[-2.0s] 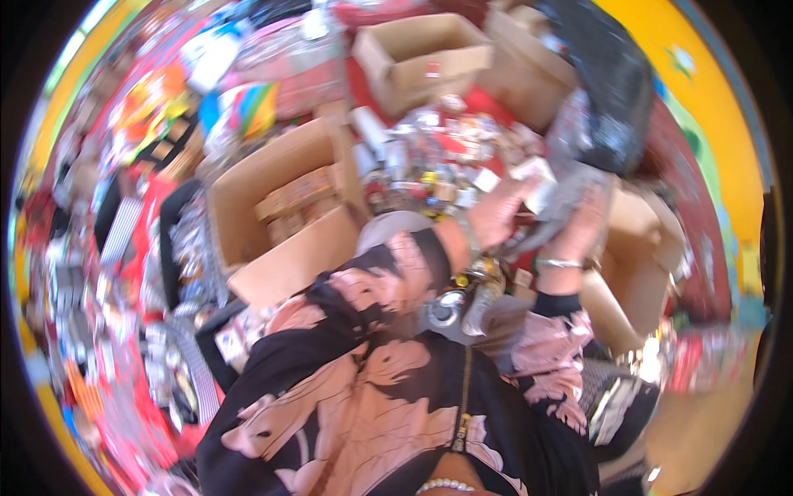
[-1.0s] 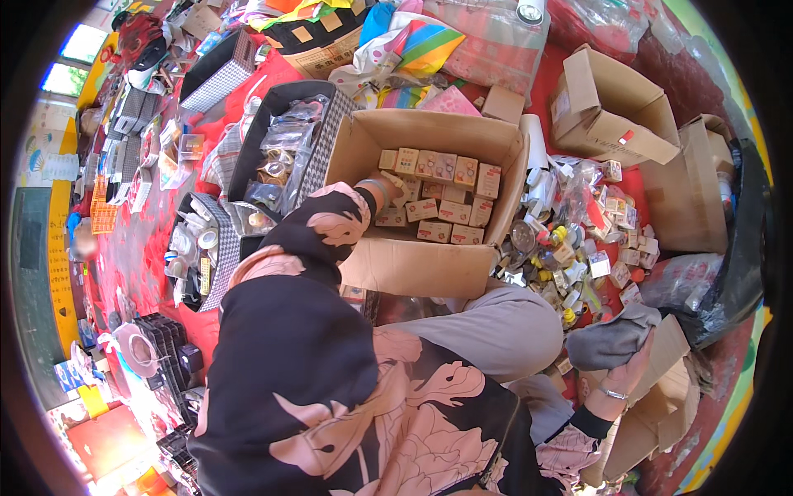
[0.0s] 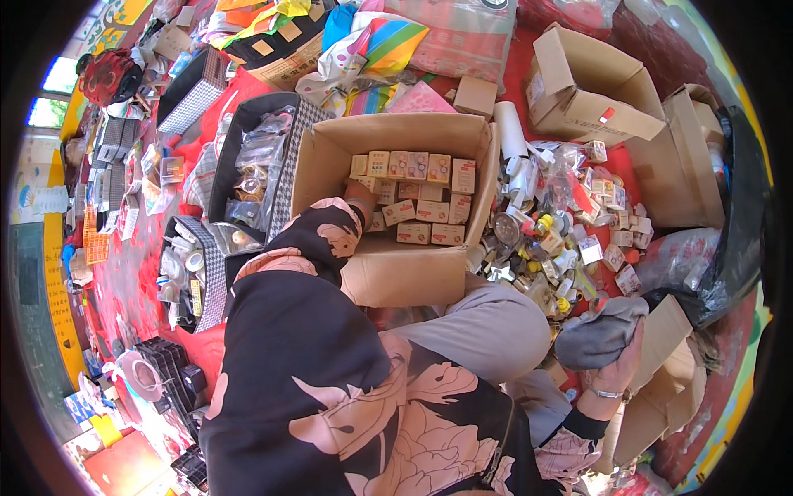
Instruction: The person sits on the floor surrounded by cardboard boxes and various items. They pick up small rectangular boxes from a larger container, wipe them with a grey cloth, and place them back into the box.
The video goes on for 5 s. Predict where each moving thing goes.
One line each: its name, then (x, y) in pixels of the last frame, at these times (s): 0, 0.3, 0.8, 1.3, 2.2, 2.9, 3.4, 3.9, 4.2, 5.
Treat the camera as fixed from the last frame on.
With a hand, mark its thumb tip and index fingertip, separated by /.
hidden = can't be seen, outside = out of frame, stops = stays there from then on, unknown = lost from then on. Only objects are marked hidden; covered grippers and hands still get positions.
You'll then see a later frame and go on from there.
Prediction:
grey cloth: (598, 336) (598, 335) (599, 343) (648, 350) (584, 276) (604, 403) (630, 476) (530, 454) (570, 432) (578, 471)
small white box with heart prints: (613, 257) (613, 257) (613, 257) (613, 257) (607, 258) (636, 341) (578, 387) (538, 431) (514, 454) (521, 465)
left hand: (380, 199)/(349, 177) (372, 199)/(344, 168) (356, 190)/(349, 177) (576, 332)/(580, 325) (608, 353)/(607, 347) (628, 365)/(637, 321) (563, 402)/(581, 369) (509, 460)/(550, 436) (495, 466)/(533, 433) (483, 478)/(549, 434)
right hand: (641, 318)/(628, 305) (641, 319)/(628, 305) (643, 328)/(632, 313) (671, 340)/(678, 324) (598, 257)/(617, 266) (637, 369)/(628, 335) outside/(678, 465) (523, 460)/(567, 453) (574, 444)/(581, 437) (604, 483)/(613, 456)

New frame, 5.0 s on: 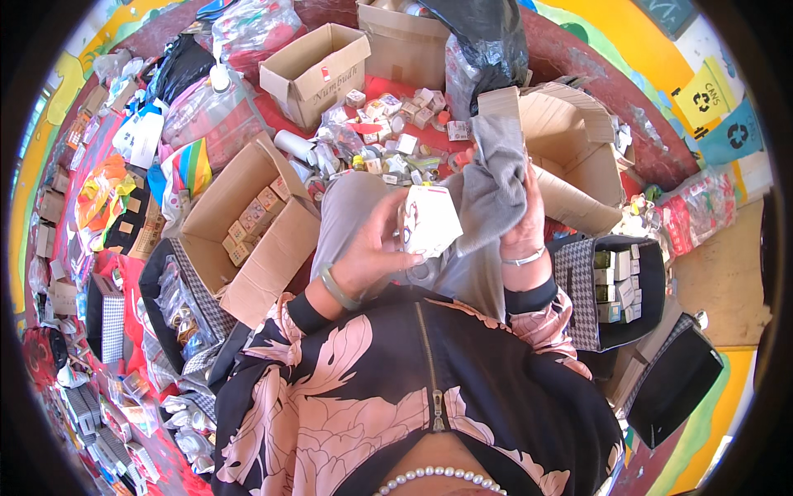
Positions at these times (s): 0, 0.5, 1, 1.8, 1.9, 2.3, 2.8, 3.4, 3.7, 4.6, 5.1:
grey cloth: (491, 184) (440, 179) (403, 192) (454, 188) (401, 194) (444, 190) (408, 196) (408, 200) (448, 191) (459, 192) (442, 193)
small white box with heart prints: (429, 221) (429, 232) (402, 225) (396, 199) (392, 217) (425, 221) (410, 224) (402, 229) (423, 220) (392, 196) (278, 174)
left hand: (422, 259)/(413, 189) (419, 265)/(418, 200) (399, 204)/(417, 182) (379, 192)/(406, 180) (414, 217)/(416, 185) (411, 210)/(434, 209) (401, 217)/(419, 211) (397, 198)/(426, 196) (404, 206)/(431, 210) (357, 184)/(407, 179) (253, 184)/(275, 164)
right hand: (517, 158)/(491, 147) (459, 178)/(450, 171) (429, 221)/(419, 177) (480, 171)/(453, 153) (431, 207)/(421, 175) (460, 174)/(455, 168) (422, 209)/(416, 187) (428, 208)/(430, 173) (453, 180)/(454, 171) (490, 159)/(468, 152) (453, 171)/(446, 166)

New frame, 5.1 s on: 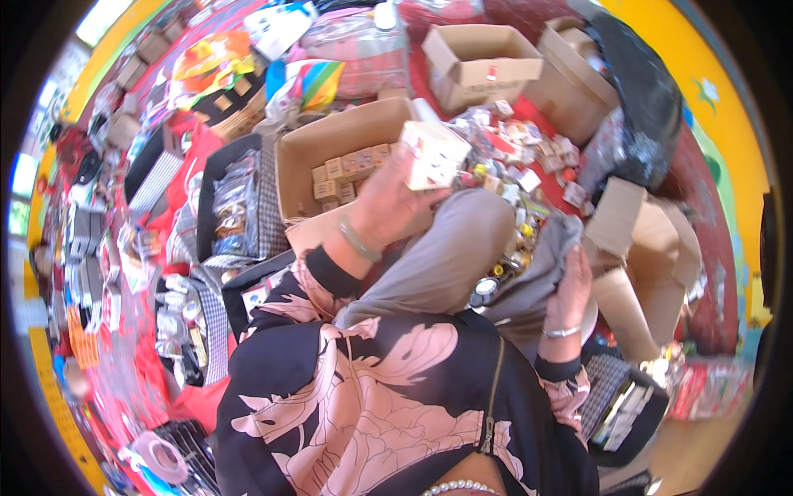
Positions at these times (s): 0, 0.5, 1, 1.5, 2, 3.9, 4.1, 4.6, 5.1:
grey cloth: (554, 258) (566, 251) (562, 254) (562, 255) (559, 253) (563, 231) (564, 238) (551, 231) (536, 241)
small white box with heart prints: (434, 155) (325, 173) (333, 218) (331, 218) (326, 218) hidden hidden hidden hidden
small white box with pink print: (574, 193) (574, 193) (574, 193) (574, 193) (574, 193) (535, 226) (547, 228) (533, 229) (551, 217)
left hand: (404, 149)/(433, 141) (326, 175)/(310, 161) (338, 225)/(318, 214) (341, 223)/(322, 222) (317, 216)/(308, 214) (553, 189)/(547, 189) (552, 190)/(547, 191) (556, 199)/(550, 198) (556, 211)/(549, 212)
right hand: (576, 247)/(570, 236) (593, 234)/(584, 229) (586, 235)/(575, 231) (588, 243)/(573, 236) (591, 244)/(579, 232) (575, 208)/(583, 213) (574, 216)/(586, 215) (545, 216)/(545, 212) (534, 220)/(543, 225)

